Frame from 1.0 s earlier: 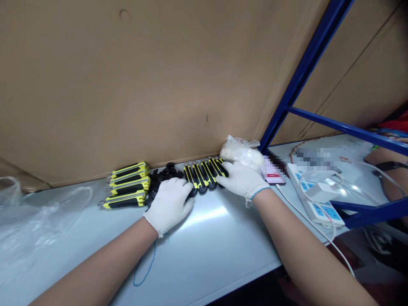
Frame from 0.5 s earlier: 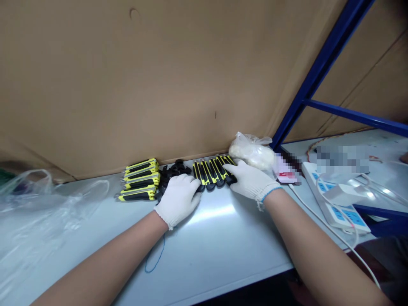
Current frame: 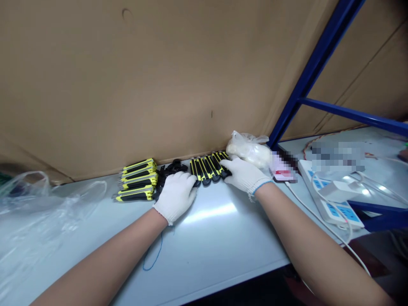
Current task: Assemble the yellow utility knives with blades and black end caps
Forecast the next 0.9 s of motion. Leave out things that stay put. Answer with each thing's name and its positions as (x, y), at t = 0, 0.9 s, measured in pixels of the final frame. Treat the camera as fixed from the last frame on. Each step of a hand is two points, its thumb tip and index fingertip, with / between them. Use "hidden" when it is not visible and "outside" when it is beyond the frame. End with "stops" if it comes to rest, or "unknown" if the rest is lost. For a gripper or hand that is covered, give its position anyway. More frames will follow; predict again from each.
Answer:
left hand: (196, 188)/(195, 186) (162, 178)/(160, 186)
right hand: (228, 177)/(220, 165) (215, 181)/(221, 167)

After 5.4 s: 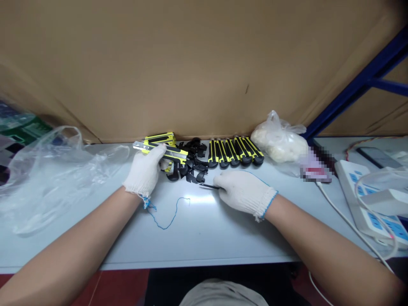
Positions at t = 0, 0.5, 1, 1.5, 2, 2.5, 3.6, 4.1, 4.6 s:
yellow and black utility knife body: (161, 152) (161, 152) (162, 153) (178, 144) (186, 154) (191, 161) (166, 154) (165, 153) (158, 151)
dark snap-off blade: (210, 186) (209, 182) (209, 163) (235, 150) (240, 149) (232, 157) (198, 148) (199, 148) (196, 146)
right hand: (223, 187)/(221, 190) (221, 183)/(223, 187) (215, 174)/(215, 177) (231, 151)/(231, 157) (234, 147)/(232, 161) (220, 159)/(226, 178) unknown

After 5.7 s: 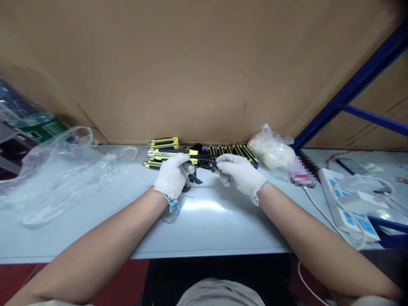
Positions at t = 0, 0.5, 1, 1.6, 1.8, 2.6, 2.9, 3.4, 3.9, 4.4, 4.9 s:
yellow and black utility knife body: (173, 156) (172, 155) (175, 156) (175, 155) (175, 156) (186, 161) (190, 159) (188, 163) (174, 153) (179, 155) (181, 156)
small black blade slider: (215, 166) (222, 160) (220, 161) (218, 160) (217, 160) hidden hidden hidden hidden hidden hidden
black end cap: hidden hidden hidden hidden hidden hidden hidden hidden (185, 187) (196, 186) (212, 178)
left hand: (190, 156)/(182, 158) (188, 155)/(180, 157) (192, 157)/(187, 157) (192, 156)/(185, 157) (192, 156)/(187, 159) (204, 164)/(201, 167) (206, 161)/(201, 176) (196, 150)/(198, 164) (177, 139)/(185, 150) (178, 139)/(184, 154) (188, 147)/(186, 152)
right hand: (217, 168)/(217, 167) (223, 154)/(220, 152) (220, 151)/(220, 157) (219, 157)/(222, 161) (219, 165)/(215, 159) (209, 172)/(213, 173) (208, 171)/(210, 168) (205, 174)/(210, 172) (192, 191)/(186, 184) (202, 187)/(200, 189) (214, 178)/(212, 183)

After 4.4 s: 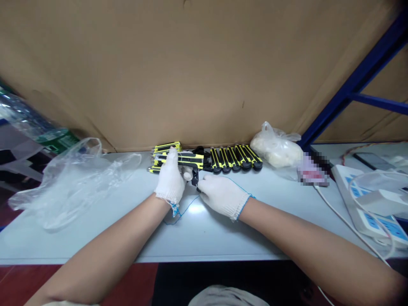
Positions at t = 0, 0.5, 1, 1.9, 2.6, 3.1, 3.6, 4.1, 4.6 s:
yellow and black utility knife body: (178, 158) (180, 159) (184, 161) (185, 161) (186, 163) (182, 161) (183, 162) (187, 163) (188, 165)
black end cap: (198, 188) (213, 180) (213, 175) (214, 163) (214, 164) (210, 163) (210, 164) (213, 166) (214, 168)
left hand: (176, 143)/(184, 157) (186, 150)/(186, 155) (193, 155)/(190, 161) (191, 154)/(189, 157) (192, 154)/(190, 159) (186, 151)/(185, 154) (189, 153)/(190, 156) (193, 154)/(191, 160) (194, 154)/(194, 162)
right hand: (204, 189)/(203, 191) (215, 179)/(214, 184) (216, 175)/(196, 165) (216, 165)/(220, 162) (215, 165)/(218, 162) (215, 169)/(208, 150) (214, 168)/(205, 151) (215, 170)/(204, 155) (215, 171)/(205, 157)

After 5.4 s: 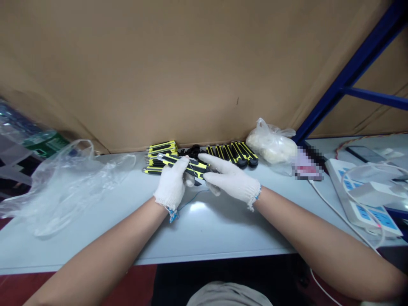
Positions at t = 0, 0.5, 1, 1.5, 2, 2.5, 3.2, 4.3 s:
yellow and black utility knife body: (184, 165) (186, 175) (203, 172) (209, 177) (210, 178) (213, 177) (216, 180) (207, 177)
dark snap-off blade: hidden hidden (189, 141) (195, 138) (196, 138) (198, 133) (202, 141) (200, 145)
black end cap: (209, 171) (196, 201) (213, 195) (218, 198) (219, 200) (220, 199) (223, 203) (212, 201)
left hand: (190, 156)/(188, 166) (171, 157)/(195, 171) (197, 163)/(201, 164) (203, 169)/(206, 173) (201, 173)/(206, 178) (204, 178)/(208, 183) (206, 181)/(209, 185) (200, 168)/(206, 163)
right hand: (205, 177)/(196, 157) (185, 190)/(191, 196) (199, 169)/(200, 176) (200, 167)/(203, 174) (203, 164)/(204, 173) (209, 152)/(204, 171) (206, 156)/(205, 172) (200, 169)/(200, 169)

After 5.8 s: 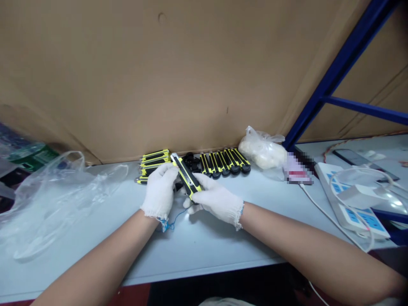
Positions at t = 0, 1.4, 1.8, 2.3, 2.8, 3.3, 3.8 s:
yellow and black utility knife body: (187, 178) (200, 186) stops
black end cap: (198, 197) (210, 209) stops
left hand: (179, 168)/(180, 171) (192, 179)/(196, 184) (191, 177)/(193, 181) (192, 179)/(194, 178) (191, 180)/(190, 180) stops
right hand: (190, 200)/(184, 181) (192, 178)/(195, 182) (192, 184)/(192, 182) (193, 181)/(196, 185) (191, 180)/(191, 183) stops

